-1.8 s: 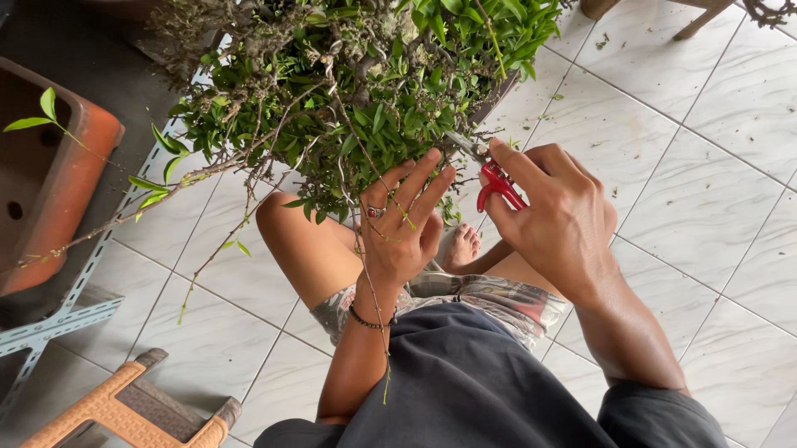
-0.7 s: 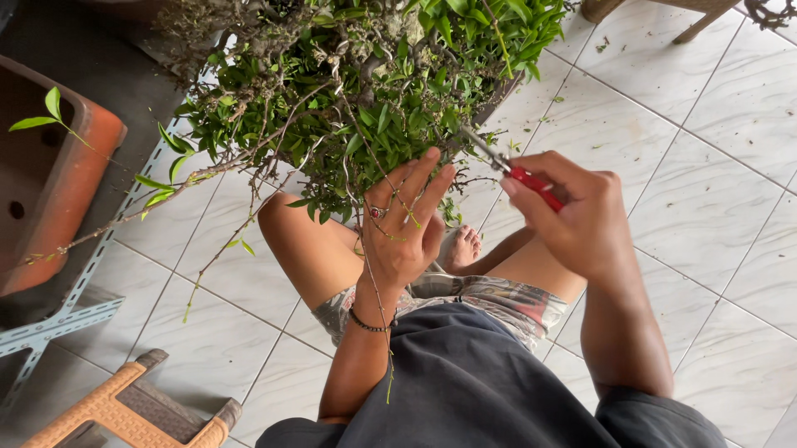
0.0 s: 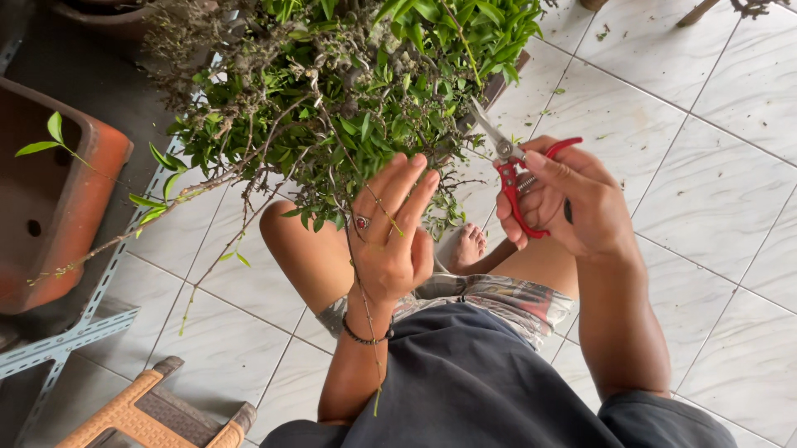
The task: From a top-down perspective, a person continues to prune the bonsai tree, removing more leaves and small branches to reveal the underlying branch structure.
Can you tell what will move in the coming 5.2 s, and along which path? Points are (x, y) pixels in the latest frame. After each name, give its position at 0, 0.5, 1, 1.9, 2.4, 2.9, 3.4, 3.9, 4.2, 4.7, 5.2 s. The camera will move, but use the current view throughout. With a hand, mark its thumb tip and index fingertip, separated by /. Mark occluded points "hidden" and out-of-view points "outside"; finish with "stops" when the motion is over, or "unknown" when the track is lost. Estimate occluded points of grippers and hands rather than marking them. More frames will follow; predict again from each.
red-handled pruning shears: (511, 163) (481, 174) (498, 163) (476, 168) (474, 165) (506, 171) (477, 168) (480, 173) (478, 172) stops
left hand: (413, 218)/(440, 181) (417, 181)/(417, 135) (411, 174)/(403, 129) (414, 172)/(409, 128) (414, 174)/(409, 128) (416, 175)/(411, 129) (416, 174)/(422, 130) (421, 183)/(420, 134) (421, 186)/(424, 132) (425, 186)/(428, 130) (421, 187)/(435, 129)
right hand: (538, 164)/(509, 167) (503, 177)/(481, 182) (524, 166)/(500, 168) (499, 172)/(477, 177) (494, 172)/(476, 176) (508, 184)/(498, 186) (496, 176)/(480, 173) (498, 174)/(494, 182) (494, 173)/(490, 181) (490, 179)/(492, 181) (471, 194)/(474, 190)

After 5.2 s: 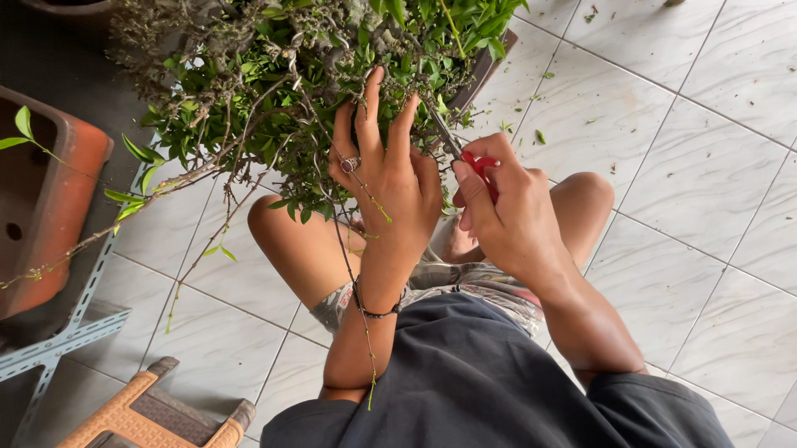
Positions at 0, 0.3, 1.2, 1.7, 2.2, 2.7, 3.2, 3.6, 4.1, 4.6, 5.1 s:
red-handled pruning shears: (463, 158) (461, 160) (460, 159) (463, 162) (463, 161) (460, 158) (481, 142) stops
left hand: (410, 172)/(422, 109) (414, 168)/(423, 106) (411, 171)/(422, 105) (403, 166)/(423, 107) (403, 167)/(423, 104) (403, 166)/(421, 103) (407, 169)/(418, 109) (407, 169)/(417, 115) (406, 169)/(420, 116) (402, 168)/(418, 117) (406, 163)/(449, 114)
right hand: (461, 176)/(465, 172) (461, 178)/(462, 176) (457, 177)/(459, 172) (461, 181)/(461, 179) (459, 177)/(461, 177) (458, 173)/(460, 173) (491, 144)/(493, 156) (489, 137)/(487, 146) (490, 137)/(490, 148) (485, 142)/(487, 148) (482, 152)/(480, 155)

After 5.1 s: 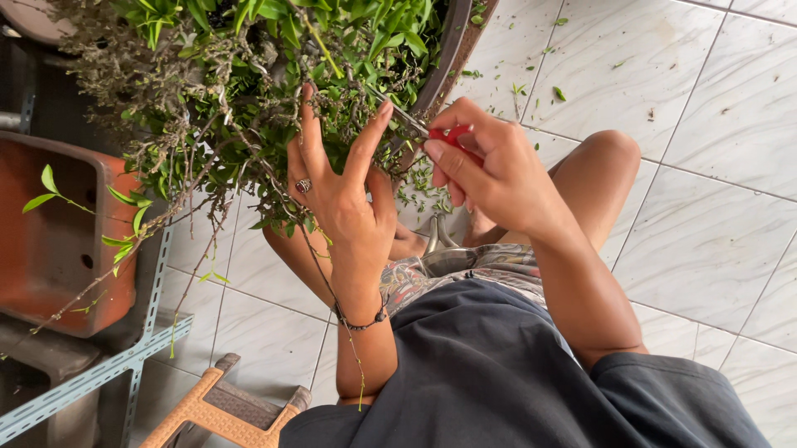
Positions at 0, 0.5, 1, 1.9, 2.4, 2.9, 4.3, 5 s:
red-handled pruning shears: (432, 136) (414, 160) (401, 160) (392, 154) (399, 152) (422, 151) (422, 140) (416, 136)
left hand: (363, 172)/(390, 117) (366, 170)/(325, 125) (365, 175)/(320, 124) (365, 179)/(322, 123) (360, 176)/(316, 125) (367, 178)/(346, 129) (374, 180)/(354, 122) (373, 184)/(353, 126)
right hand: (431, 152)/(434, 153) (424, 169)/(434, 174) (415, 163)/(415, 155) (406, 156)/(417, 168) (414, 154)/(423, 162) (428, 173)/(430, 148) (439, 167)/(431, 130) (440, 150)/(427, 128)

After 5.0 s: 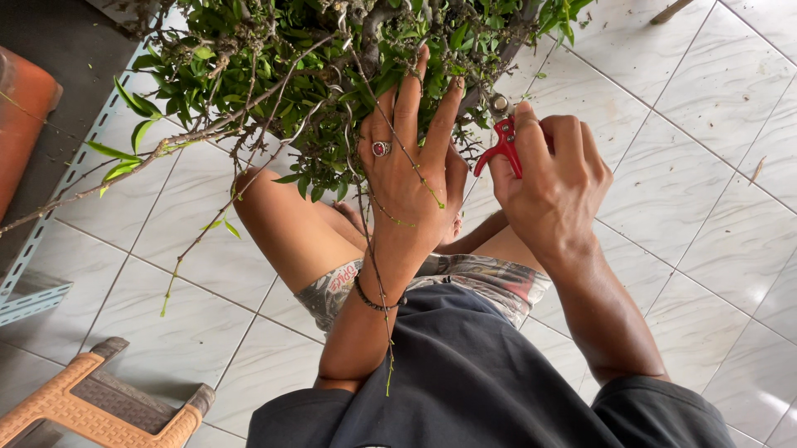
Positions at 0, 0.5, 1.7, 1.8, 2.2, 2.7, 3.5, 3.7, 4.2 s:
red-handled pruning shears: (503, 124) (500, 123) (529, 119) (542, 116) (527, 124) (526, 123) (526, 106) (520, 101) (566, 85)
left hand: (443, 162)/(461, 95) (436, 152)/(457, 92) (444, 149)/(445, 90) (443, 150)/(448, 92) (449, 154)/(459, 87) (458, 145)/(460, 85) stops
right hand: (520, 145)/(522, 119) (513, 147)/(520, 111) (534, 141)/(552, 111) (545, 149)/(564, 109) (533, 157)/(548, 115) (527, 158)/(547, 118) (527, 140)/(549, 104) (515, 137)/(541, 105) (582, 92)/(585, 83)

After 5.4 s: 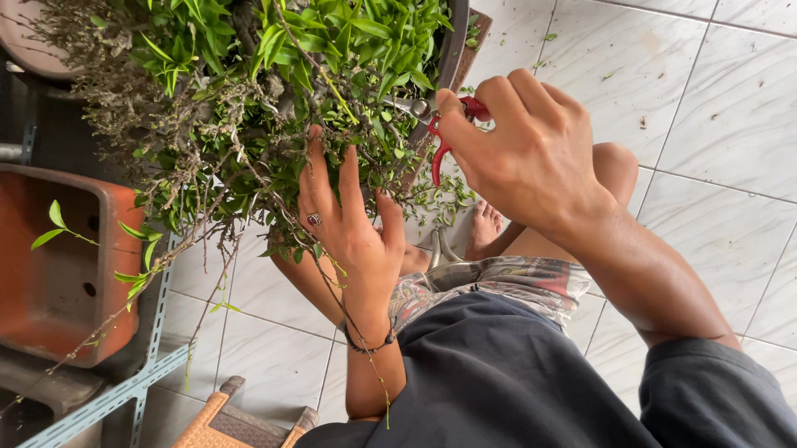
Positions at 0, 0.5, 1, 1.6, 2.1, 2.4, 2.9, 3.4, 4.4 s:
red-handled pruning shears: (435, 116) (455, 145) (454, 157) (443, 153) (450, 160) (445, 162) (446, 150) stops
left hand: (372, 200)/(354, 155) (371, 202)/(382, 150) (384, 202)/(400, 148) (387, 203)/(406, 139) (386, 210)/(409, 148) (382, 209)/(399, 148) (381, 212)/(402, 140) stops
right hand: (446, 93)/(461, 127) (478, 146)/(460, 133) (479, 177)/(466, 145) (475, 175)/(457, 141) (465, 154)/(467, 151) (465, 193)/(455, 153) (446, 170)/(452, 161) (438, 165)/(449, 160) (435, 166)/(455, 181)

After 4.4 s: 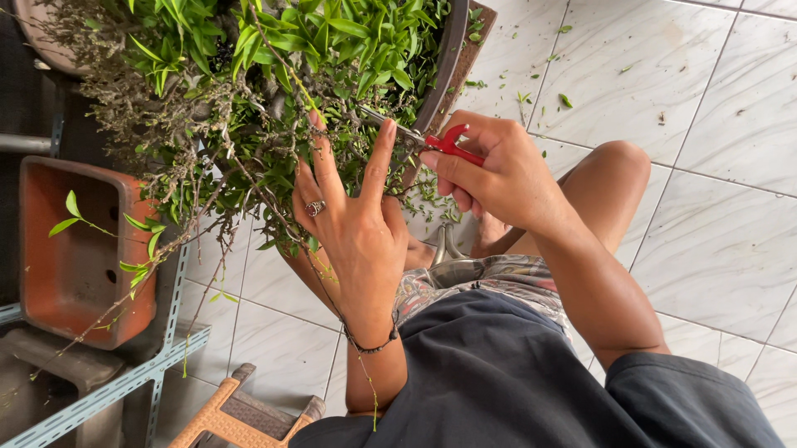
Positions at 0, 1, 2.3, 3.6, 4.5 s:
red-handled pruning shears: (435, 143) (424, 151) (473, 127) (459, 94) (455, 95)
left hand: (372, 209)/(390, 133) (375, 208)/(391, 137) (372, 207)/(388, 140) (374, 203)/(387, 148) (378, 206)/(387, 149)
right hand: (426, 163)/(446, 179) (430, 158)/(446, 184) (490, 164)/(494, 133) (456, 116)/(483, 123) (454, 117)/(474, 130)

